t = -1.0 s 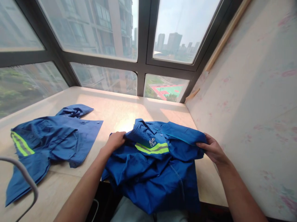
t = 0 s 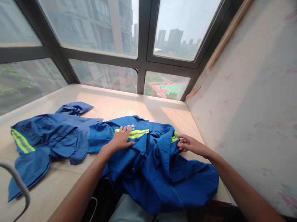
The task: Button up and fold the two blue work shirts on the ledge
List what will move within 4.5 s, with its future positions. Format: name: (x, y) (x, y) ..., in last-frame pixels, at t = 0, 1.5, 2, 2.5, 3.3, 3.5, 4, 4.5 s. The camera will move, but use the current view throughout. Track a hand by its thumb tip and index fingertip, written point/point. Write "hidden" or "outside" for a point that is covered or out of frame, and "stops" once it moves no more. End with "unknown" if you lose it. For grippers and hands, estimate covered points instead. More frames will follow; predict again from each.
blue short-sleeved work shirt with yellow stripes: (153, 159) (153, 141) (147, 141) (149, 142) (152, 148) (149, 150) (149, 158) (148, 160)
right hand: (177, 144)/(175, 137) (173, 145)/(172, 135) (155, 156)/(152, 158) (160, 165)/(155, 149) (178, 153)/(176, 145) (185, 153)/(186, 142) (183, 170)/(185, 165) (152, 120)/(150, 113)

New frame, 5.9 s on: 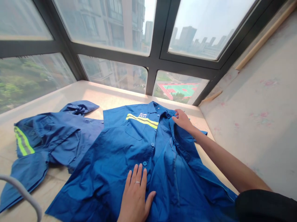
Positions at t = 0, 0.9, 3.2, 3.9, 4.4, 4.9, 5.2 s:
blue short-sleeved work shirt with yellow stripes: (151, 163) (154, 156) (154, 155) (146, 159) (148, 163) (153, 169) (149, 166)
left hand: (151, 189)/(147, 169) (166, 175)/(165, 157) (165, 174)/(163, 158) (193, 185)/(198, 168) (211, 206)/(213, 207) outside/(189, 215) (188, 177)/(176, 164)
right hand: (174, 117)/(173, 110) (187, 124)/(188, 119) (196, 112)/(197, 115) (193, 125)/(197, 121) (198, 130)/(198, 129) unknown

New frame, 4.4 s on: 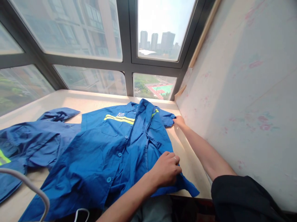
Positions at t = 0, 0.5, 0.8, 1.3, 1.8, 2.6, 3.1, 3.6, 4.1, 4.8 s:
blue short-sleeved work shirt with yellow stripes: (128, 154) (127, 155) (128, 156) (129, 156) (130, 157) (131, 152) (133, 153) (128, 149) (126, 151) (131, 141)
left hand: (174, 173)/(176, 174) (140, 194)/(153, 181) (154, 155)/(149, 149) (151, 173)/(151, 157) (140, 201)/(141, 192) unknown

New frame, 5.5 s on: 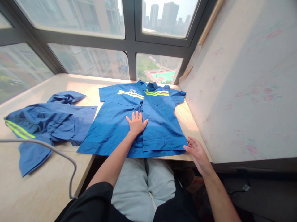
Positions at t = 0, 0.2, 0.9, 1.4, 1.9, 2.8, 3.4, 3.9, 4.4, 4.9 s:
left hand: (147, 120)/(141, 113) (147, 120)/(142, 114) (144, 120)/(140, 118) (142, 121)/(140, 116) (141, 122)/(141, 116) (140, 140)/(139, 128) (130, 160)/(136, 144) (133, 153)/(136, 151) (145, 158)/(148, 157) (138, 146)/(139, 143)
right hand: (184, 146)/(187, 138) (180, 149)/(184, 137) (178, 143)/(171, 130) (141, 99)/(139, 95) (141, 93)/(143, 93) unknown

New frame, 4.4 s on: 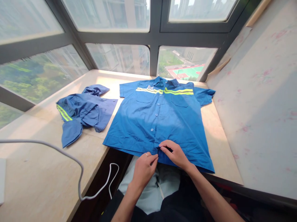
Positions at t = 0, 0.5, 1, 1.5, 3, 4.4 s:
left hand: (156, 157)/(159, 156) (151, 143)/(152, 140) (153, 126)/(153, 126) (159, 130)/(161, 129) (160, 152)/(158, 156) (157, 149)/(157, 150)
right hand: (162, 147)/(160, 148) (172, 138)/(171, 139) (190, 135)/(186, 134) (189, 134)/(185, 133) (160, 149)/(158, 147) (161, 145)/(159, 142)

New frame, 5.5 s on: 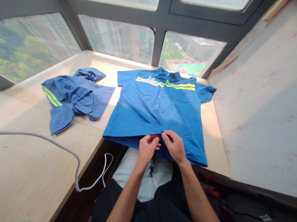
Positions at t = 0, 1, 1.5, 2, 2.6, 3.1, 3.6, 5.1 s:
left hand: (161, 137)/(159, 137) (159, 139)/(158, 140) (159, 140)/(157, 140) (159, 140)/(157, 139) (160, 139)/(158, 139) (157, 138)/(155, 142) (159, 138)/(157, 144) (128, 135)/(134, 137)
right hand: (164, 135)/(161, 136) (165, 140)/(161, 138) (160, 138)/(160, 133) (160, 138)/(158, 132) (160, 138)/(159, 138) (160, 139)/(160, 141) (162, 139)/(162, 142) (171, 141)/(170, 135)

